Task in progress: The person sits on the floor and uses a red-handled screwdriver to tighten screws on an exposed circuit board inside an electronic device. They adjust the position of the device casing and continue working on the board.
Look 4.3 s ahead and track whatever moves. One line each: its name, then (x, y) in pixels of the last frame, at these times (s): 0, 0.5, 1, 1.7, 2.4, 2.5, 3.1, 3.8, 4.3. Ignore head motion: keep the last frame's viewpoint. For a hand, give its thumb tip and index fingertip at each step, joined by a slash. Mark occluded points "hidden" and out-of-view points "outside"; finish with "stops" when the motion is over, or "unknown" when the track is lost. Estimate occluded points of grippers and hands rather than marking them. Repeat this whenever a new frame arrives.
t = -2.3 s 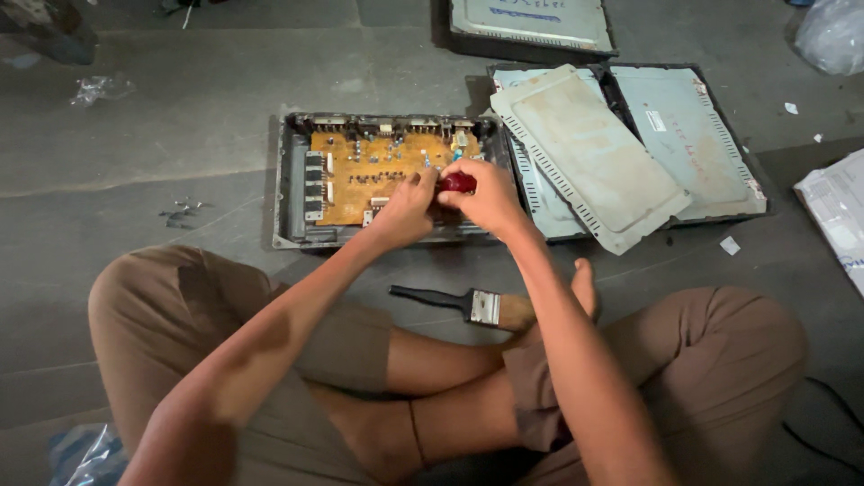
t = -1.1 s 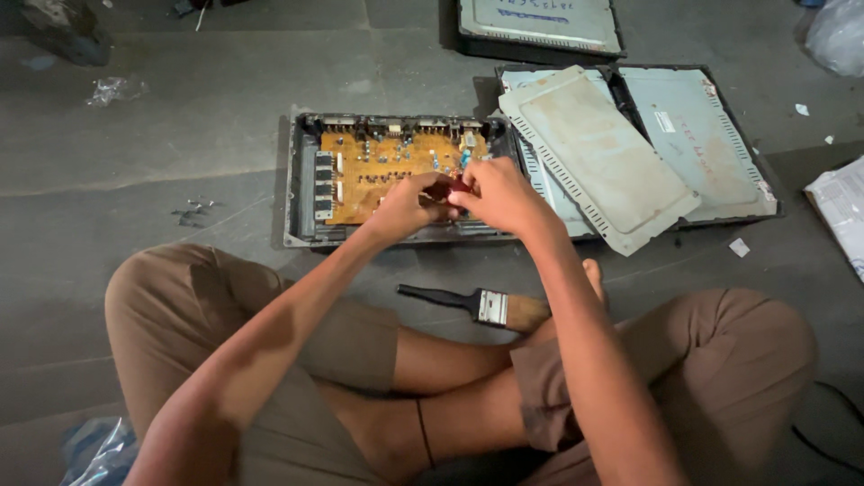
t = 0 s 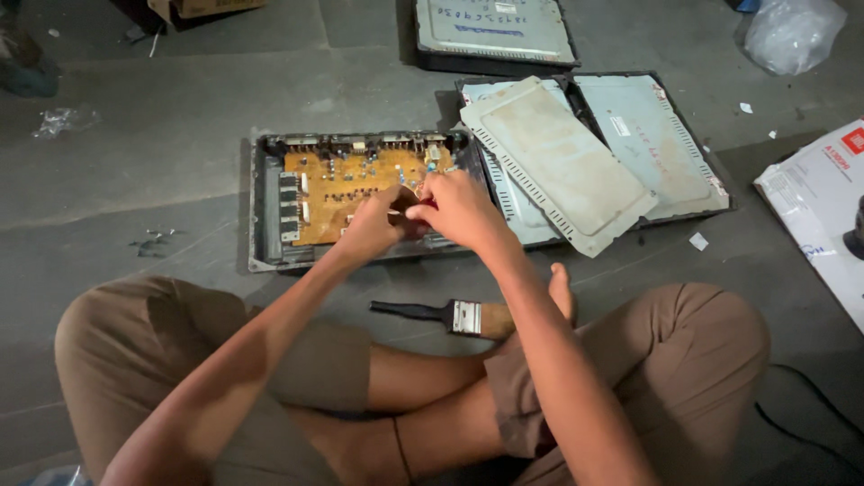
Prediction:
left hand: (417, 228)/(415, 204) (400, 221)/(412, 189) (407, 227)/(416, 208) (415, 232)/(420, 212) stops
right hand: (413, 213)/(425, 199) (414, 212)/(431, 199) (422, 210)/(415, 188) (423, 229)/(435, 201) (409, 228)/(426, 198) (411, 233)/(414, 188) (410, 222)/(428, 208) (425, 222)/(412, 202) (418, 220)/(413, 203)

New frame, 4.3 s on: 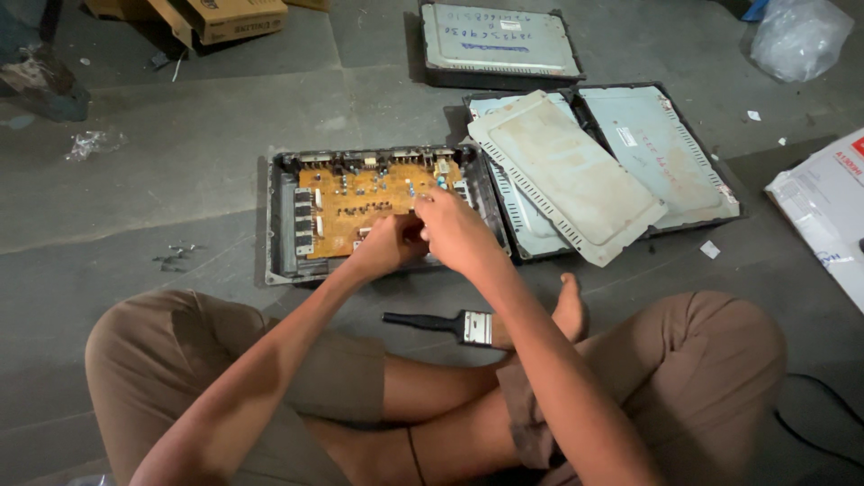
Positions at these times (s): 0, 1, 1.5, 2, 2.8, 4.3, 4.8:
right hand: (426, 232)/(421, 216) (419, 244)/(427, 221) (418, 233)/(431, 215) (424, 234)/(429, 214) (418, 230)/(441, 209) (413, 232)/(425, 210) (419, 229)/(444, 215)

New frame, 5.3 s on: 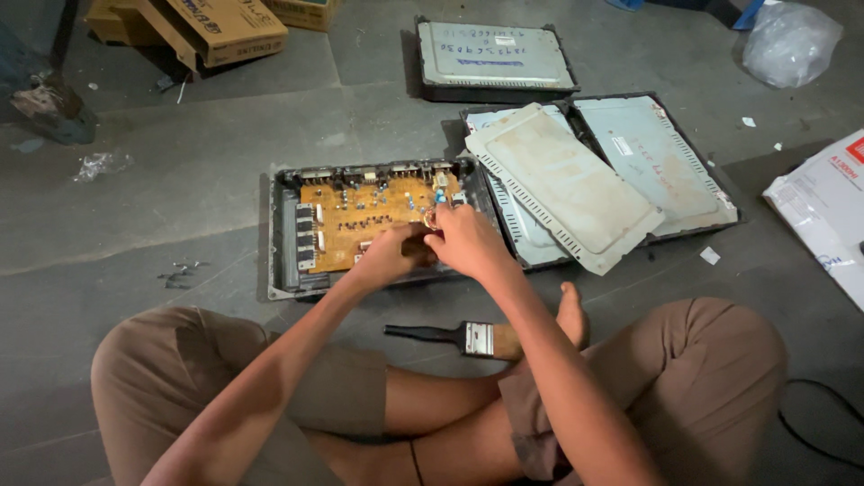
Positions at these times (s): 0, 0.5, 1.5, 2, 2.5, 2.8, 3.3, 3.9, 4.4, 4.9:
red-handled screwdriver: (431, 236) (435, 239) (427, 232) (431, 236) (429, 233) (431, 232) (482, 226) (481, 235) stops
left hand: (424, 254)/(434, 236) (417, 245)/(429, 228) (431, 252)/(425, 238) (430, 252)/(432, 238) (429, 251)/(432, 235) (423, 252)/(427, 237) (427, 245)/(429, 231) (416, 237)/(423, 229) stops
right hand: (431, 239)/(444, 226) (432, 230)/(439, 218) (435, 235)/(423, 218) (437, 232)/(430, 223) (428, 242)/(427, 223) (425, 245)/(426, 215) (470, 239)/(481, 230) (472, 241)/(468, 240) stops

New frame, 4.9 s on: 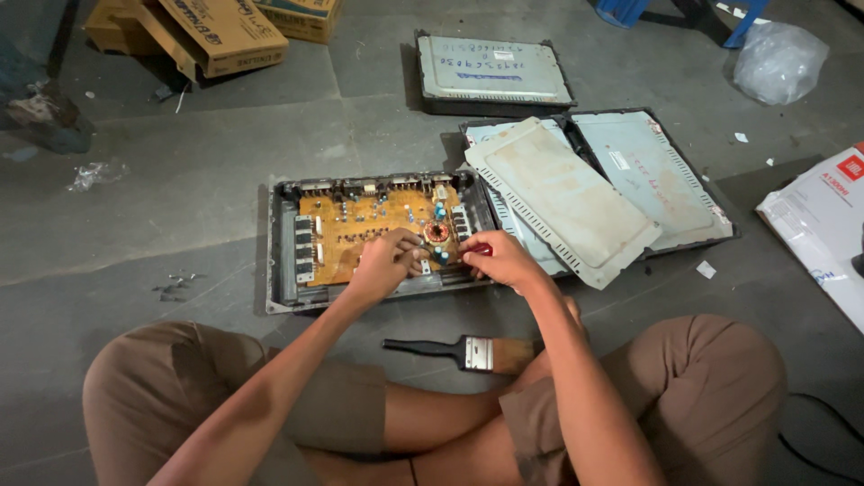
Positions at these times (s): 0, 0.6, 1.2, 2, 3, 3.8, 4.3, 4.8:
red-handled screwdriver: (477, 250) (463, 243) (443, 247) (437, 252) (427, 248) stops
left hand: (415, 252)/(419, 244) (418, 255)/(422, 247) (418, 264)/(421, 250) (418, 265)/(422, 251) (422, 269)/(428, 250) (423, 269)/(428, 253) (427, 266)/(427, 253) (420, 268)/(424, 252)
right hand: (465, 259)/(461, 254) (455, 256)/(459, 239) (439, 256)/(433, 238) (434, 260)/(425, 242) (417, 260)/(431, 239) (422, 257)/(436, 239) (426, 260)/(430, 232) (431, 260)/(438, 242)

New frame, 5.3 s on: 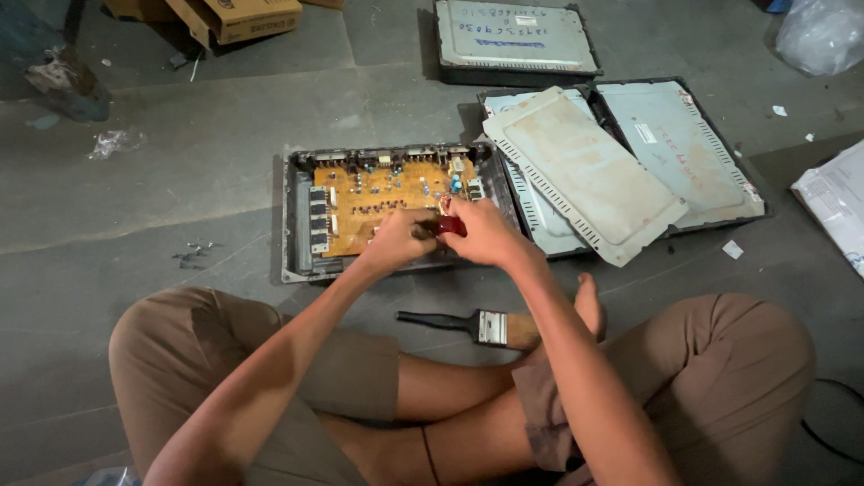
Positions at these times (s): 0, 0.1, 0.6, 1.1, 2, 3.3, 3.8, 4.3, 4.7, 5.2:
left hand: (435, 243)/(441, 224) (435, 242)/(438, 226) (438, 243)/(439, 226) (440, 242)/(438, 227) (435, 239)/(441, 221) (139, 237)/(134, 235) (187, 244)/(170, 237) (195, 262)/(180, 252) (191, 236)/(188, 232) (209, 254)/(199, 257)
right hand: (443, 235)/(451, 218) (444, 234)/(452, 216) (444, 239)/(455, 224) (443, 237)/(454, 220) (430, 226)/(436, 197) (440, 223)/(429, 221) (439, 227)/(429, 226) (446, 210)/(439, 215) (441, 213)/(436, 220) (438, 219)/(435, 227)

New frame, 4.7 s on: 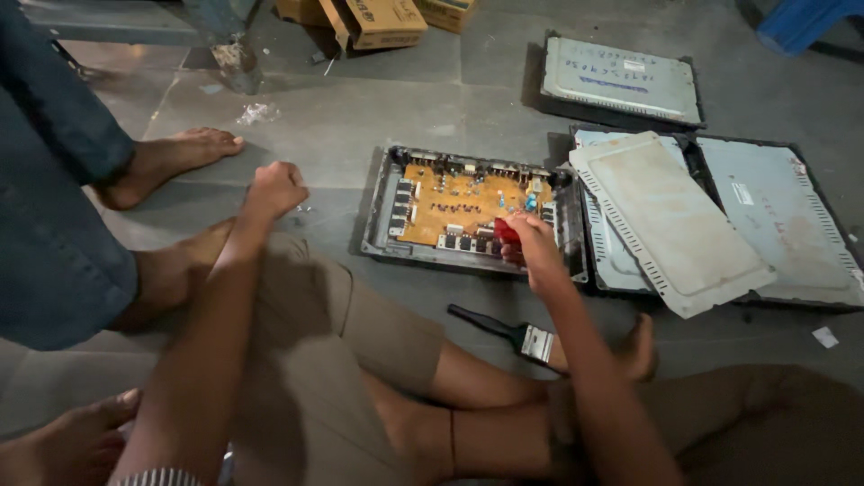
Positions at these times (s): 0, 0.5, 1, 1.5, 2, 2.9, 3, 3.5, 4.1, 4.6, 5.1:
red-handled screwdriver: (506, 231) (504, 235) (499, 233) (487, 210) (490, 215) (476, 220) (475, 222) (464, 230) (456, 229) (444, 231) (436, 226)
left hand: (299, 191)/(298, 187) (307, 211)/(299, 212) (312, 196)/(313, 197) (439, 198)/(447, 195) (447, 205)/(455, 206) (446, 234)/(450, 229) (444, 238)/(446, 229) (440, 241)/(444, 234) (428, 238)/(440, 234) (430, 238)/(441, 225) (438, 237)/(447, 211)
right hand: (514, 219)/(508, 224) (511, 224)/(505, 231) (506, 221)/(502, 228) (483, 218)/(483, 203) (483, 222)/(481, 207) (468, 227)/(475, 207) (466, 230)/(471, 210) (458, 234)/(462, 215) (462, 233)/(454, 211) (455, 239)/(441, 220) (452, 229)/(446, 217)

